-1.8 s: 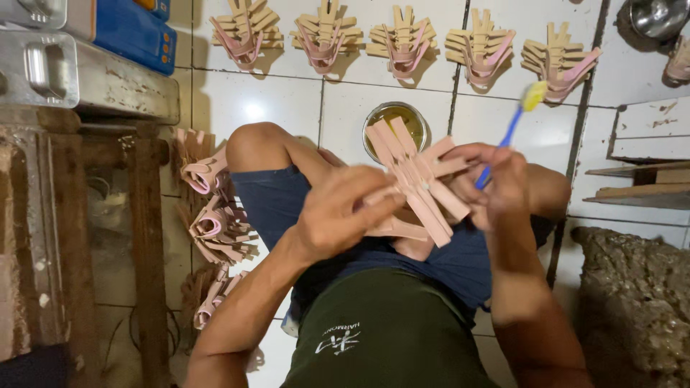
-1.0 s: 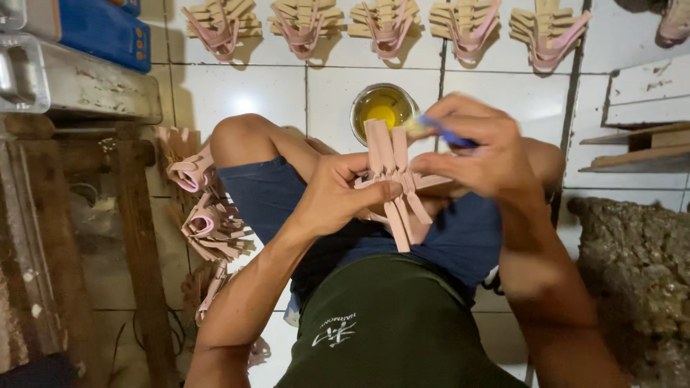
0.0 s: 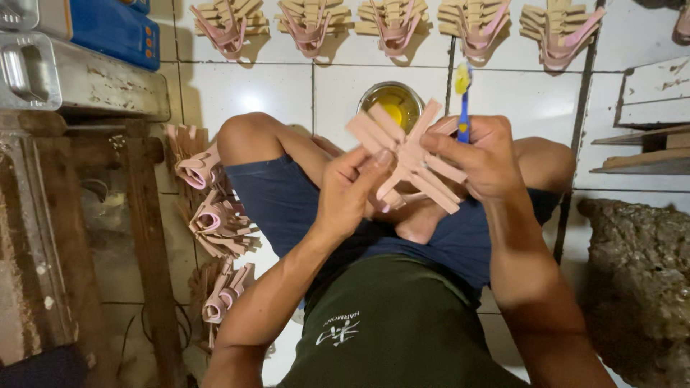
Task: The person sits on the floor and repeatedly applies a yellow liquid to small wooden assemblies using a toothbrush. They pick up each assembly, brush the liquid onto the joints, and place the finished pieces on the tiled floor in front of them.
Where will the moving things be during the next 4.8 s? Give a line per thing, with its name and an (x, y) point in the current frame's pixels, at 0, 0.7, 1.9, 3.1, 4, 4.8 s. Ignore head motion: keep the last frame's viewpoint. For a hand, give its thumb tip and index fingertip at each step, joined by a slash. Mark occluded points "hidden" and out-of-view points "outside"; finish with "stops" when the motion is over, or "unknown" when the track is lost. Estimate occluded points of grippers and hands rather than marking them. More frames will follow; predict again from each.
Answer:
blue and yellow toothbrush: (464, 106) (457, 111) (541, 201) (475, 114) (465, 103) (438, 63)
pink and tan strappy sandal upper: (410, 157) (405, 160) (416, 188) (408, 155) (399, 151) (379, 118)
left hand: (385, 156)/(398, 153) (398, 174)/(378, 169) (382, 203)/(378, 205) (405, 167)/(400, 145) (367, 144)/(372, 131) (349, 175)/(356, 160)
right hand: (428, 139)/(427, 141) (423, 141)/(421, 138) (459, 180)/(457, 170) (438, 144)/(435, 139) (431, 139)/(429, 133) (414, 96)/(409, 93)

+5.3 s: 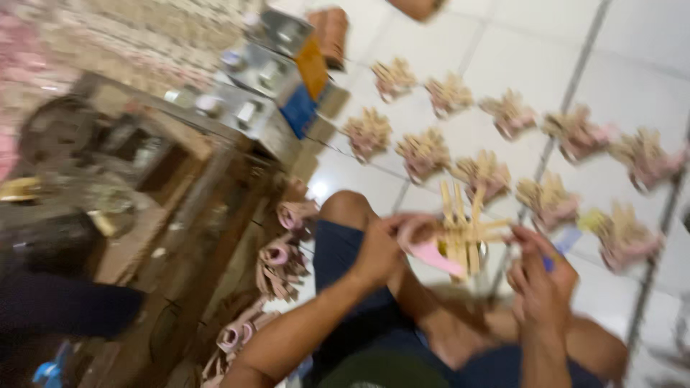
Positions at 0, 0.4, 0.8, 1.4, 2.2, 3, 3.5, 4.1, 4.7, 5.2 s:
blue and yellow toothbrush: (568, 239) (576, 265) (587, 272) (523, 255) (622, 285) (552, 265) (534, 269) (610, 277) (562, 277) (543, 297)
pink and tan strappy sandal upper: (460, 232) (485, 257) (494, 259) (449, 261) (407, 252) (486, 303) (479, 307) (499, 290) (483, 311) (472, 321)
left hand: (422, 229)/(434, 218) (443, 248)/(451, 231) (454, 260)/(464, 244) (420, 239)/(420, 227) (385, 230)/(392, 220) (491, 244)/(498, 237) (485, 247)/(494, 238) (472, 291)/(485, 270) (462, 321)/(500, 304) (435, 326)/(493, 318)
right hand: (531, 244)/(520, 231) (516, 265)/(520, 258) (523, 265)/(527, 259) (528, 253)/(507, 245) (626, 282)/(622, 274) (559, 289)/(568, 271) (545, 288)/(546, 270) (591, 303)/(578, 283) (569, 310)/(561, 285) (566, 309)/(560, 290)

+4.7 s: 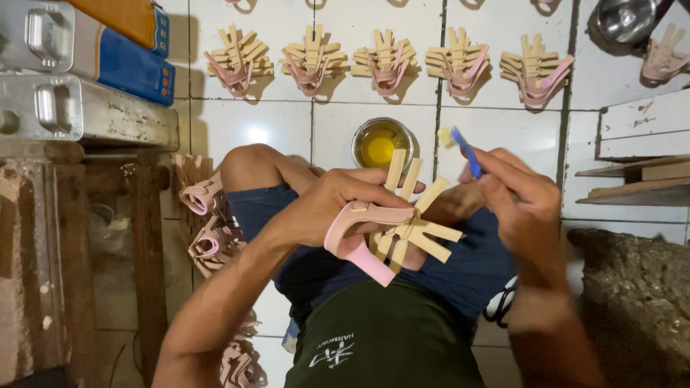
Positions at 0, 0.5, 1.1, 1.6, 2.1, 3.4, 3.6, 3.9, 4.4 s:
blue and yellow toothbrush: (466, 151) (455, 178) (457, 169) (472, 173) (478, 154) (441, 172) (469, 148) (451, 161) (471, 144)
pink and tan strappy sandal upper: (399, 221) (390, 238) (383, 227) (382, 213) (389, 215) (379, 206) (367, 197) (372, 196) (354, 180)
left hand: (384, 239)/(412, 208) (357, 258)/(408, 226) (351, 255)/(402, 206) (354, 244)/(394, 196) (372, 231)/(399, 194) (385, 205)/(394, 173) (379, 202)/(388, 165) (383, 194)/(397, 162) (358, 178)/(371, 148)
right hand: (480, 181)/(467, 160) (478, 180)/(468, 165) (481, 182)/(464, 169) (491, 189)/(490, 169) (487, 176)/(486, 159) (455, 180)/(446, 163) (482, 162)/(477, 148) (469, 177)/(461, 155) (484, 167)/(478, 146)

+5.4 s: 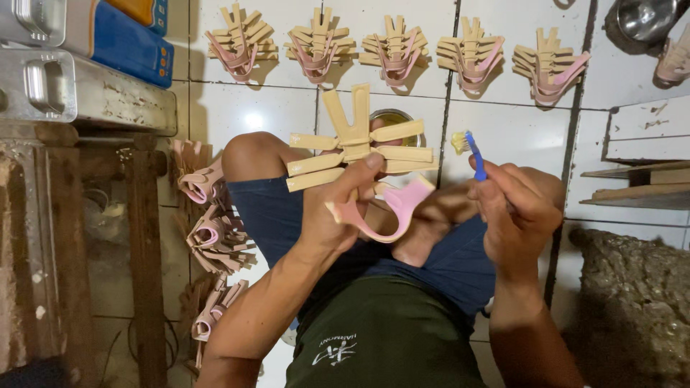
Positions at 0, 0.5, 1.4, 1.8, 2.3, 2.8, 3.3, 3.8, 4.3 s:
blue and yellow toothbrush: (477, 157) (452, 155) (458, 154) (406, 145) (494, 139) (448, 149) (453, 164) (425, 202) (431, 132)
pink and tan strappy sandal upper: (358, 156) (359, 148) (351, 144) (305, 164) (299, 148) (346, 135) (354, 140) (379, 134) (403, 94)
left hand: (373, 157)/(378, 121) (369, 150)/(375, 116) (365, 145)/(393, 146) (341, 174)/(347, 160) (346, 154)/(336, 148) (400, 145)/(376, 98) (404, 154)/(378, 94) (385, 133)/(399, 144) (379, 137)/(378, 113)
right hand: (484, 180)/(479, 161) (458, 175)/(461, 153) (468, 170)/(464, 153) (408, 144)/(405, 135) (493, 144)/(494, 130) (462, 165)/(461, 145) (474, 179)/(468, 160) (415, 198)/(415, 167) (413, 138)/(417, 131)

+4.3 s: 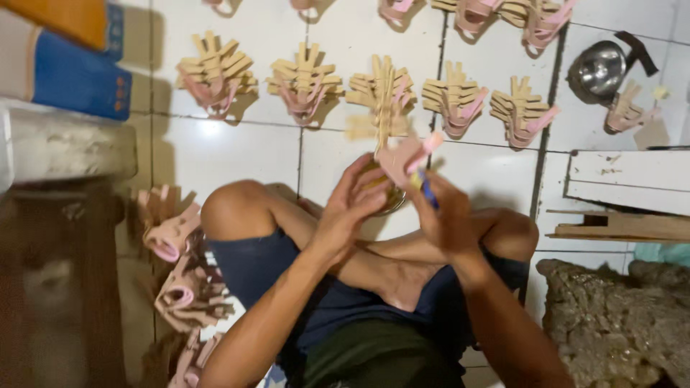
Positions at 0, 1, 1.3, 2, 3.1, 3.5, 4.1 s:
blue and yellow toothbrush: (425, 186) outside (429, 61) (429, 175) (392, 238) (469, 195) (395, 221)
pink and tan strappy sandal upper: (388, 135) outside outside stops
pink and tan strappy sandal upper: hidden hidden hidden hidden (331, 255) (401, 224) (372, 228)
left hand: (377, 195)/(372, 166) (369, 220)/(363, 215) (366, 219)/(363, 208) (120, 370)/(124, 354) (301, 242)/(296, 241) (362, 226)/(353, 208) (361, 214)/(368, 222)
right hand: (407, 192)/(411, 185) outside (410, 63)/(410, 52) (404, 169)/(404, 180) (364, 257)/(357, 231) (428, 214)/(417, 213) (382, 229)/(385, 218)

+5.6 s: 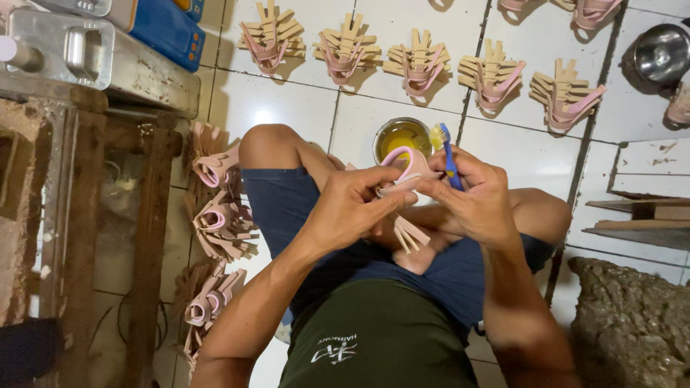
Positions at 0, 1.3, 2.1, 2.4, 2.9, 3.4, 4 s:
blue and yellow toothbrush: (447, 155) (513, 180) (511, 177) (540, 154) (499, 161) (494, 177) (454, 188)
pink and tan strappy sandal upper: (408, 189) (432, 176) (431, 181) (425, 171) (428, 194) (427, 186) (423, 229)
left hand: (409, 198)/(414, 181) (403, 189)/(399, 159) (395, 192)/(392, 154) (376, 189)/(396, 174) (415, 203)/(424, 179) (417, 193)/(422, 184) (421, 227)/(427, 220)
right hand: (421, 185)/(430, 168) (456, 181)/(463, 172) (451, 188)/(454, 175) (498, 169)/(475, 159) (449, 176)/(447, 178) (450, 196)/(449, 196) (437, 209)/(441, 196)

